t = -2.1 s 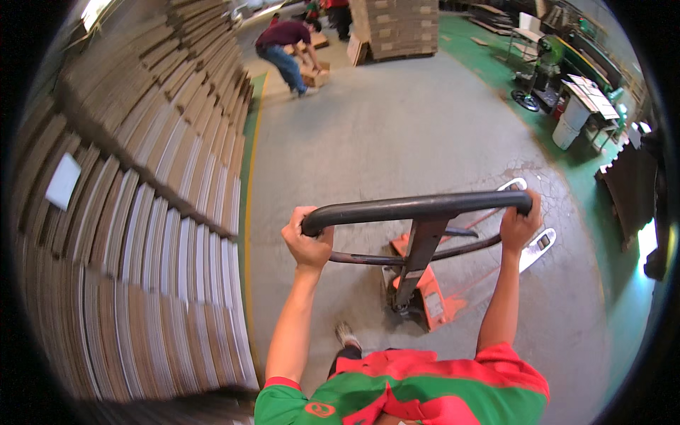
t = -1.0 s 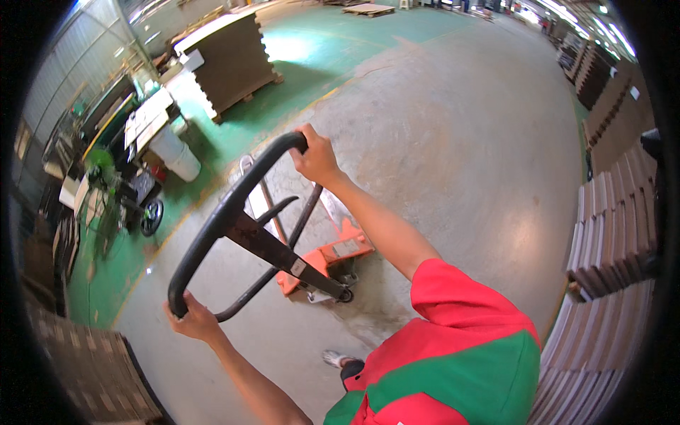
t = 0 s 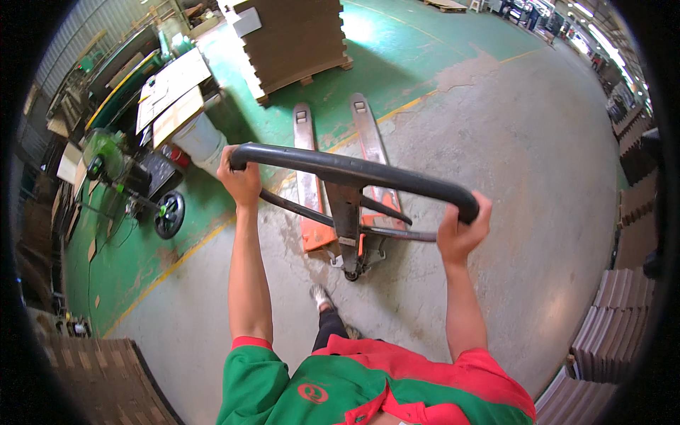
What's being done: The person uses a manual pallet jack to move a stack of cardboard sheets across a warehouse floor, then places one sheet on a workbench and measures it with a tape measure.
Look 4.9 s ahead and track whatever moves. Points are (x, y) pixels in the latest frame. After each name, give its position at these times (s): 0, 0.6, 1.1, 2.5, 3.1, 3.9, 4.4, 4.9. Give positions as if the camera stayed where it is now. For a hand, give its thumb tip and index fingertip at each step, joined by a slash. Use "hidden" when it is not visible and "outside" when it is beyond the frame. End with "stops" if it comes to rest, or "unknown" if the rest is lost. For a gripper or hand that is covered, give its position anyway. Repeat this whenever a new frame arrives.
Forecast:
orange manual pallet jack: (346, 225) (384, 157) (354, 118) (307, 85) (310, 93) (313, 85) (310, 82) (312, 92)
left hand: (249, 151)/(246, 150) (361, 134)/(357, 125) (236, 108)/(228, 108) (288, 161)/(283, 161) (361, 223)/(356, 223) (327, 169)/(319, 165) (328, 168)/(322, 163) (336, 194)/(331, 188)
right hand: (452, 205)/(467, 198) (509, 158)/(518, 154) (387, 64)/(392, 59) (361, 126)/(360, 122) (410, 183)/(411, 179) (392, 130)/(391, 126) (392, 142)/(392, 138) (394, 153)/(391, 149)

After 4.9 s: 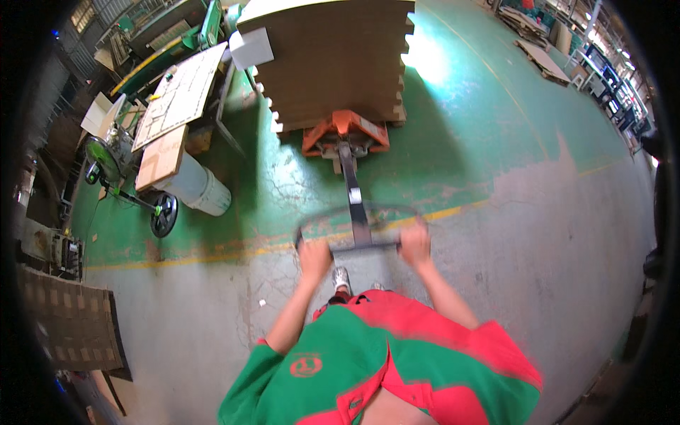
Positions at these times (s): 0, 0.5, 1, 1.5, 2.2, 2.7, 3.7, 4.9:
orange manual pallet jack: (344, 130) (345, 130) (350, 129) (349, 118) (349, 127) (352, 126) (357, 130) (349, 147)
stack of notched cardboard sheets on a pallet: (331, 62) (336, 67) (337, 62) (337, 51) (334, 55) (340, 51) (337, 57) (358, 81)
left hand: (322, 249)/(321, 240) (332, 263)/(330, 258) (358, 213)/(354, 208) (358, 163)/(349, 152) (353, 183)/(348, 171) (347, 168)/(341, 160) (362, 293)/(358, 281) (371, 255)/(358, 253)
right hand: (401, 235)/(401, 229) (411, 259)/(409, 248) (438, 202)/(440, 187) (449, 160)/(446, 149) (435, 179)/(437, 155) (430, 167)/(437, 160) (427, 282)/(426, 266) (418, 234)/(419, 226)

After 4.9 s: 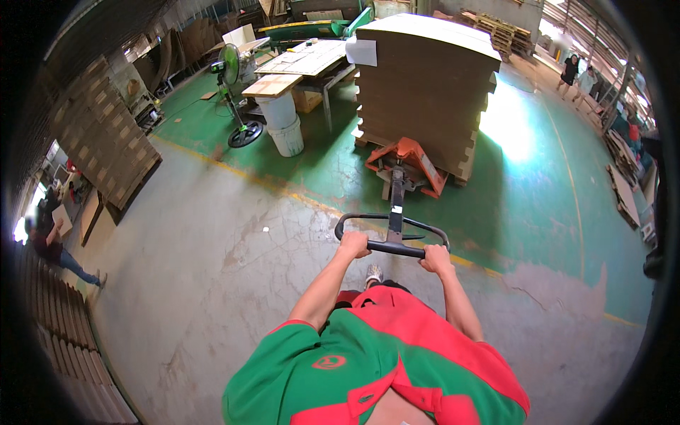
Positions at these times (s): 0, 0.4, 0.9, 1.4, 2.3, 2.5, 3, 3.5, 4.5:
orange manual pallet jack: (404, 156) (397, 180) (405, 233) (423, 300) (497, 375) (504, 396) (515, 390) (492, 381) outside
stack of notched cardboard sheets on a pallet: (423, 93) (420, 109) (426, 150) (446, 212) (539, 307) (548, 343) (553, 357) (506, 405) hidden
left hand: (371, 255)/(362, 248) (367, 291)/(356, 284) (388, 360)/(374, 357) (423, 405)/(412, 402) (501, 423)/outside outside (516, 415)/(519, 413) (557, 403)/(555, 400) (559, 412)/(557, 409)
right hand: (421, 263)/(426, 259) (422, 294)/(429, 288) (445, 347)/(452, 340) (471, 395)/(478, 379) (526, 397)/(527, 381) (524, 419)/(523, 404) (557, 362)/(555, 351) (498, 375)/(501, 372) outside

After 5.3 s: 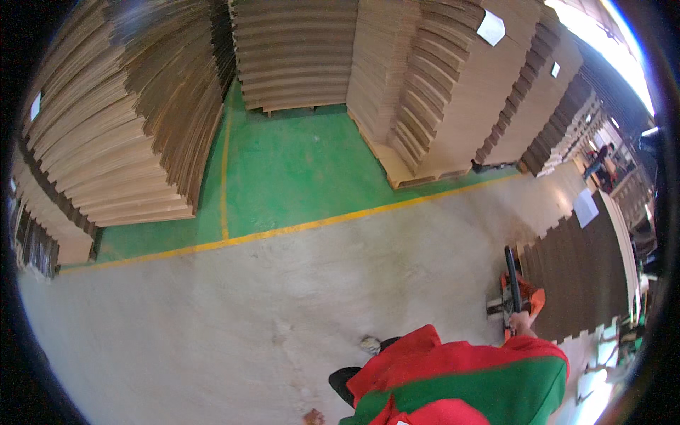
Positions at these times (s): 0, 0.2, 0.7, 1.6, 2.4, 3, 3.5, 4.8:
orange manual pallet jack: (523, 300) (514, 302) (476, 309) (369, 293) (312, 283) (210, 266) (210, 232) (222, 337)
stack of notched cardboard sheets on a pallet: (579, 271) (573, 269) (547, 277) (466, 266) (430, 226) (350, 208) (326, 224) (349, 255)
left hand: (316, 382)/(320, 385) (302, 379)/(306, 382) (159, 299)/(165, 301) (175, 253)/(177, 250) (147, 353)/(161, 354) (224, 230)/(232, 208) (150, 228)/(156, 214) outside
right hand: (516, 315)/(515, 318) (504, 316)/(504, 320) (450, 329)/(456, 331) (286, 315)/(297, 318) outside outside unknown

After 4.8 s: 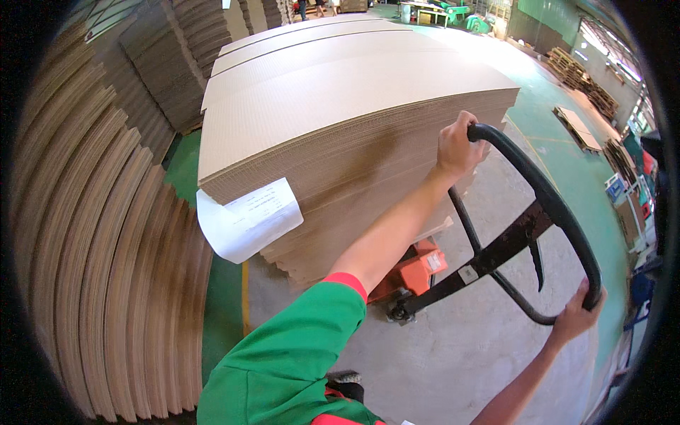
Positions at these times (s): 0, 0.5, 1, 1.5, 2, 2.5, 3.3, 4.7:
orange manual pallet jack: (414, 276) (441, 256) (421, 228) (445, 155) (466, 139) (344, 198) (411, 32) (269, 84)
stack of notched cardboard sheets on a pallet: (345, 143) (342, 130) (362, 124) (342, 101) (386, 86) (250, 170) outside (228, 53)
left hand: (485, 136)/(476, 123) (490, 106)/(483, 96) (506, 97)/(501, 89) (424, 60)/(417, 55) (397, 57)/(391, 55) (277, 130)/(272, 130) outside (216, 42)/(212, 45)
right hand: (588, 284)/(591, 282) (605, 209)/(609, 212) (596, 167)/(602, 167) (525, 89)/(529, 86) (495, 69)/(499, 65) (396, 124)/(399, 118) outside (273, 20)/(277, 18)

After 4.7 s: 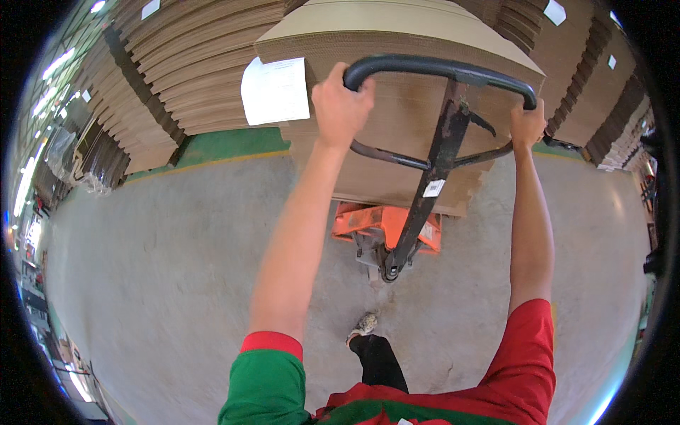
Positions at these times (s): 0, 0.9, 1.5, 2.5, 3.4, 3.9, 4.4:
orange manual pallet jack: (393, 227) (431, 59) (444, 30) (508, 75) (602, 157) (606, 182) (601, 196)
stack of notched cardboard sheets on a pallet: (393, 106) (422, 13) outside (405, 71) stops
left hand: (365, 82)/(355, 81) (397, 17)/(392, 17) (416, 34)/(410, 39) (479, 96)/(484, 105) (625, 218)/(627, 226) (623, 200)/(624, 203) (624, 195)/(623, 195)
right hand: (520, 102)/(528, 103) (473, 39)/(477, 38) (499, 62)/(502, 64) (550, 112)/(550, 108) (604, 161)/(604, 160) (594, 146)/(594, 144) (597, 151)/(596, 145)

